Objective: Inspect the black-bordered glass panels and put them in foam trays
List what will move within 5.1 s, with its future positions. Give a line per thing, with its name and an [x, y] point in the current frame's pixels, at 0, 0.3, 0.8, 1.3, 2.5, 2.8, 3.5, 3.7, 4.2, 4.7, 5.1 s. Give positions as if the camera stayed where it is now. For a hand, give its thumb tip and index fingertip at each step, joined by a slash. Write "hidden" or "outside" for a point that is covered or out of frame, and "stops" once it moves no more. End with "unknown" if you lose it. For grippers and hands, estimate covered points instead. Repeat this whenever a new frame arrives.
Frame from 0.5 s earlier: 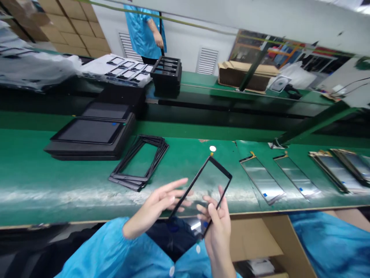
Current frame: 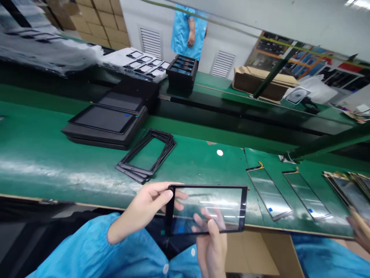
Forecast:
black-bordered glass panel: [207, 210] [209, 211] [202, 213] [176, 225] [129, 95] [122, 73] [132, 85] stops
black-bordered glass panel: hidden hidden [229, 186] [229, 186] [229, 186] [229, 186] [226, 199] [227, 213] [204, 255] [185, 261] [179, 244]
black plastic frame: [148, 154] [148, 154] [148, 154] [148, 154] [148, 154] [148, 154] [148, 154] [148, 148] [184, 191] [184, 197] [189, 216]
left hand: [177, 189]/[184, 189] [178, 190]/[183, 195] [190, 193]/[197, 193] [179, 192]/[185, 190] [108, 75]/[110, 78] [107, 47]/[112, 50] unknown
right hand: [210, 217]/[211, 208] [210, 219]/[210, 210] [199, 221]/[199, 211] [208, 201]/[208, 185] unknown

